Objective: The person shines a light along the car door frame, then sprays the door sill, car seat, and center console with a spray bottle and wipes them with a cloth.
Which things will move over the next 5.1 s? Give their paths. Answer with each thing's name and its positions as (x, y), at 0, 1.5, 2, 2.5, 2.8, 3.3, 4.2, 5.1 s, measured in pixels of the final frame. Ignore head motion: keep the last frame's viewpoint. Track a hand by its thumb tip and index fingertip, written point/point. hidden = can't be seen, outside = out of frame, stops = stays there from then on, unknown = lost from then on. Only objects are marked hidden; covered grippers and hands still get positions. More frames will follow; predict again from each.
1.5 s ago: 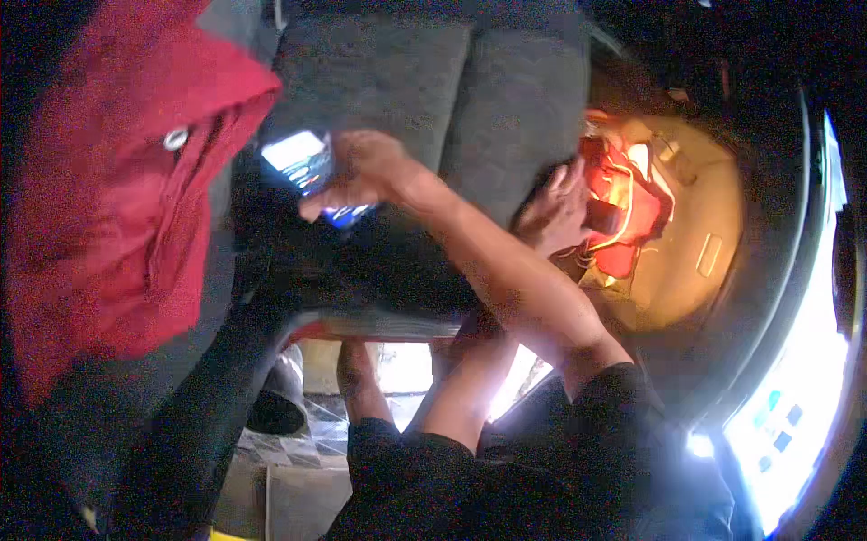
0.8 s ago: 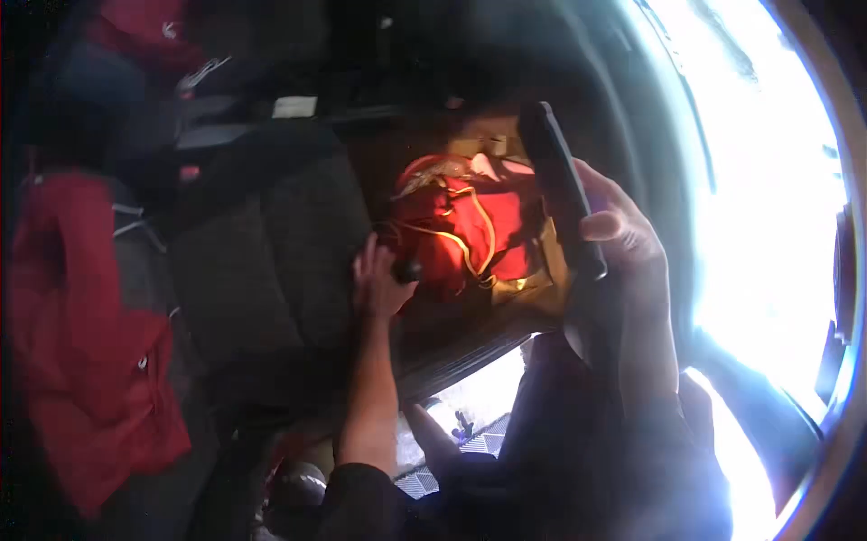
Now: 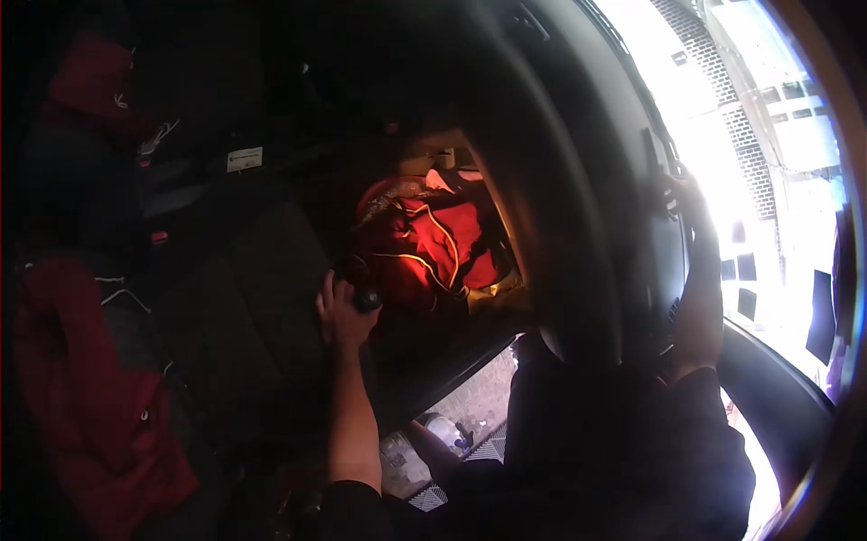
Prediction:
red and black work light: (364, 298) (363, 298) (270, 414) (273, 429) (300, 453) (366, 500) (372, 482) (475, 414)
left hand: (374, 300)/(356, 290) (374, 303)/(353, 288) (244, 405)/(258, 397) (249, 421)/(263, 415) (281, 428)/(294, 429) (361, 481)/(366, 486) (398, 484)/(380, 477) (288, 389)/(275, 374)
right hand: (658, 179)/(676, 165) (434, 379)/(431, 365) outside (389, 529)/outside (431, 469)/(422, 471) (442, 490)/(440, 489) (389, 489)/(388, 471) (491, 423)/(492, 404)

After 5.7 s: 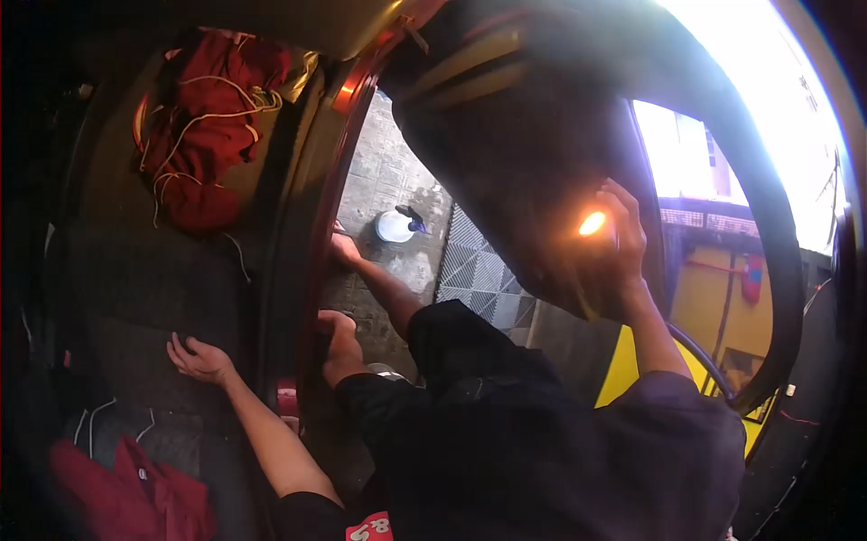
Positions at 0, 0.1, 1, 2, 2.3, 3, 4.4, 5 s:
red and black work light: (596, 230) (594, 232) outside (376, 41) (415, 149) (310, 262) (623, 300) (576, 318)
left hand: (187, 340)/(173, 333) (188, 338)/(175, 333) (188, 340)/(175, 335) (181, 339)/(162, 346) (180, 338)/(161, 347) (333, 389)/(328, 388) (371, 319)/(365, 322) (335, 348)/(332, 353)
right hand: (594, 222)/(605, 194) (595, 221)/(606, 195) (613, 10)/outside (333, 90)/(311, 52) (373, 212)/(367, 189) (285, 304)/(290, 275) (623, 300)/(631, 284) (584, 316)/(586, 303)

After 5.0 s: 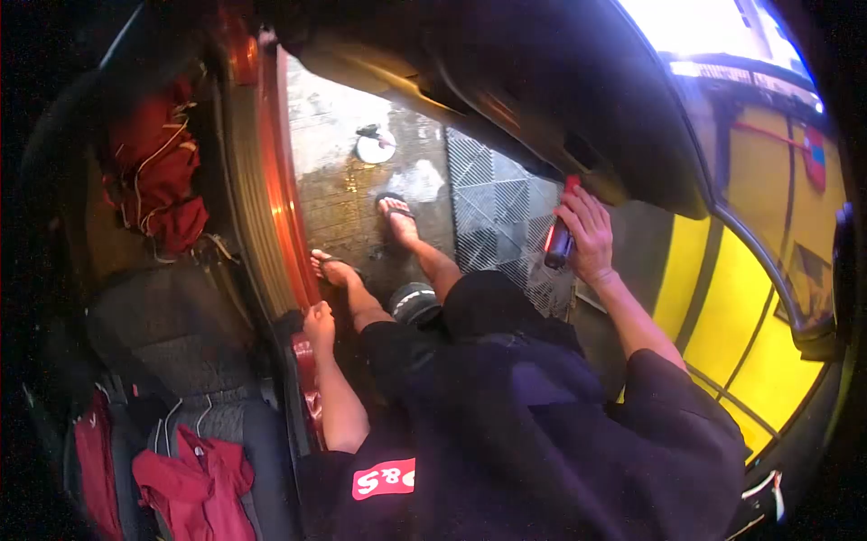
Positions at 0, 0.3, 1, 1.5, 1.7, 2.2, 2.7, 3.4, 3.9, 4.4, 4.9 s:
red and black work light: (561, 227) (497, 173) (282, 131) (269, 151) (293, 164) (283, 88) (293, 93) (300, 87) stops
left hand: (325, 299)/(328, 303) (334, 319)/(337, 322) (350, 316)/(353, 317) (323, 311)/(327, 309) (334, 309)/(339, 308) (345, 312)/(348, 313) (354, 299)/(357, 299) (379, 304)/(377, 310) (387, 317)/(378, 313) (387, 308)/(377, 304) (396, 303)/(386, 302)
right hand: (568, 224)/(564, 208) (502, 170)/(487, 155) (274, 149)/(254, 131) (253, 182)/(254, 162) (282, 185)/(283, 166) (268, 114)/(271, 94) (286, 116)/(285, 104) (329, 141)/(330, 132) (389, 162)/(405, 143) (381, 146)/(391, 143) (382, 148)/(388, 138)

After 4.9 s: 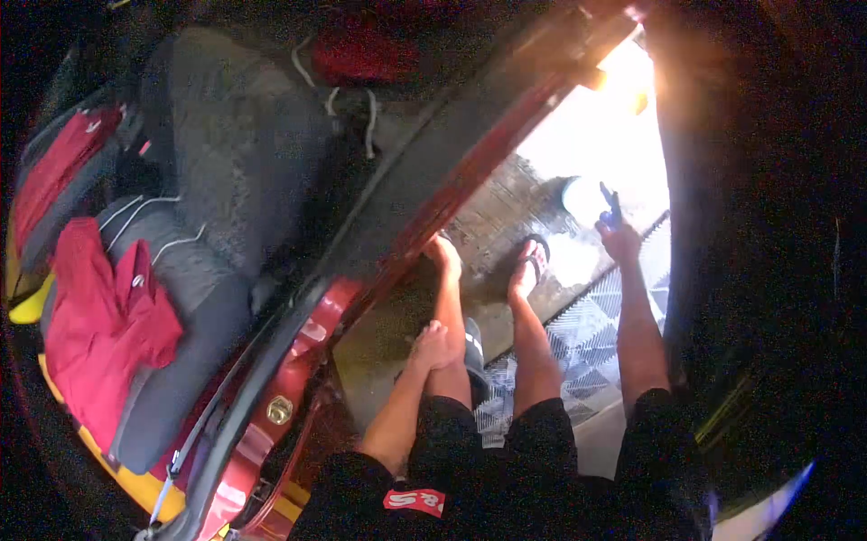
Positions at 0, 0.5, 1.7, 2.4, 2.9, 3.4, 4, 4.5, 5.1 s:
red and black work light: (616, 89) (611, 88) (606, 85) (620, 86) (620, 118) stops
white spray bottle with blue trigger: (589, 202) (589, 202) (589, 202) (589, 202) (589, 202) (588, 201) (410, 304) (113, 247) (86, 173)
left hand: (460, 348)/(450, 334) (447, 345)/(436, 339) (433, 331)/(425, 328) (436, 328)/(427, 324) (441, 335)/(437, 330) (454, 328)/(449, 324) (497, 330)/(443, 233) (140, 220)/(154, 159) (203, 180)/(191, 193)
right hand: (603, 220)/(613, 216) (581, 92)/(604, 101) (593, 81)/(603, 83) (583, 107)/(601, 102) (589, 191)/(618, 179) (607, 210)/(613, 208) (364, 302)/(414, 292) (89, 257)/(68, 208) (74, 179)/(78, 171)

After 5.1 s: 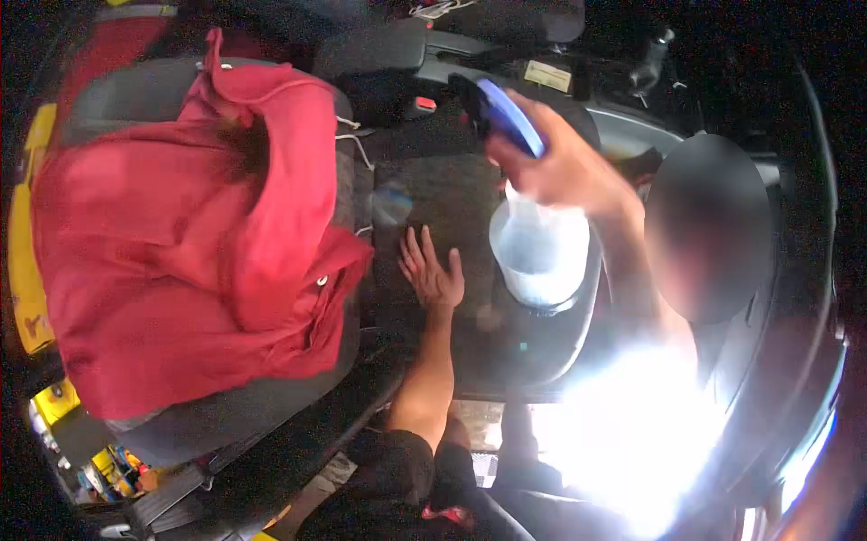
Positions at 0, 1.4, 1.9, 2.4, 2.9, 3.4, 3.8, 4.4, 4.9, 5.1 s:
white spray bottle with blue trigger: (538, 237) (505, 505) (460, 442) (442, 402) (450, 396) stops
grey cleaning cloth: hidden hidden hidden hidden (380, 446) (365, 464) (372, 453) (375, 457) (388, 451) (389, 454)
left hand: (456, 249)/(427, 228) (461, 382)/(452, 366) (392, 475)/(391, 470) (384, 422)/(381, 413) (379, 450)/(374, 443) (359, 466)/(364, 460) (371, 454)/(374, 446) (370, 456)/(373, 448) (400, 446)/(392, 440) (394, 457)/(385, 450)
right hand: (491, 142)/(486, 118) (517, 494)/(526, 468) (458, 454)/(445, 438) (442, 415)/(445, 401) (431, 456)/(432, 450) (374, 459)/(376, 452) (460, 418)/(465, 412) (365, 461)/(369, 459) (375, 451)/(383, 453) (387, 447)/(392, 448)

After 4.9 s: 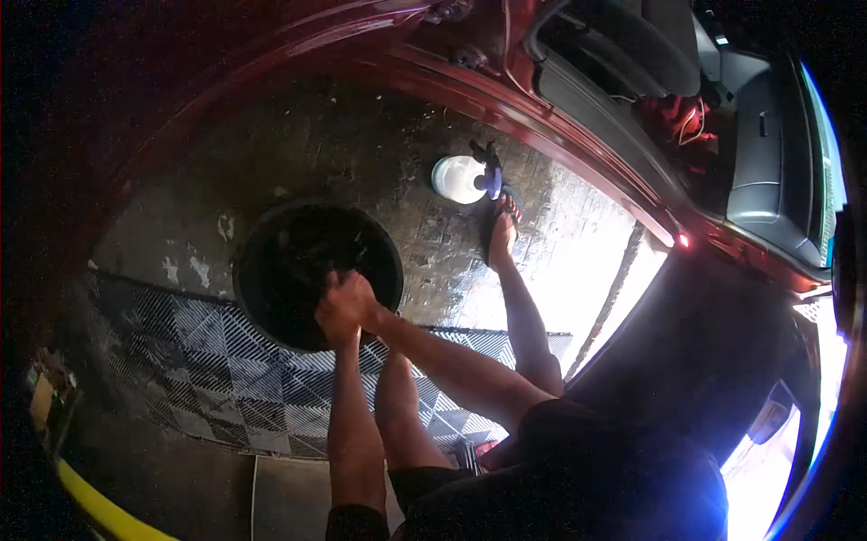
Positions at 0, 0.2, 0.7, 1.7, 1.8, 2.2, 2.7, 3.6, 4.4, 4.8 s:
white spray bottle with blue trigger: (463, 179) (463, 179) (463, 179) (463, 179) (463, 179) (463, 179) (471, 168) (611, 242) (629, 246) (635, 246)
grey cleaning cloth: (339, 287) (343, 292) (353, 308) (569, 213) (561, 226) (496, 264) (491, 269) (521, 230) (556, 283) (561, 284)
left hand: (355, 285)/(339, 274) (357, 295)/(339, 280) (319, 325)/(326, 319) (570, 239)/(548, 227) (568, 242)/(543, 228) (515, 285)/(499, 279) (503, 289)/(487, 285) (522, 232)/(505, 233) (570, 258)/(562, 263) (577, 255)/(568, 264)
right hand: (325, 272)/(338, 281) (341, 276)/(345, 285) (387, 266)/(384, 266) (593, 177)/(582, 168) (578, 175)/(573, 161) (481, 189)/(485, 136) (467, 179)/(474, 130) (650, 165)/(643, 171) (667, 175)/(657, 172) (669, 179)/(660, 172)

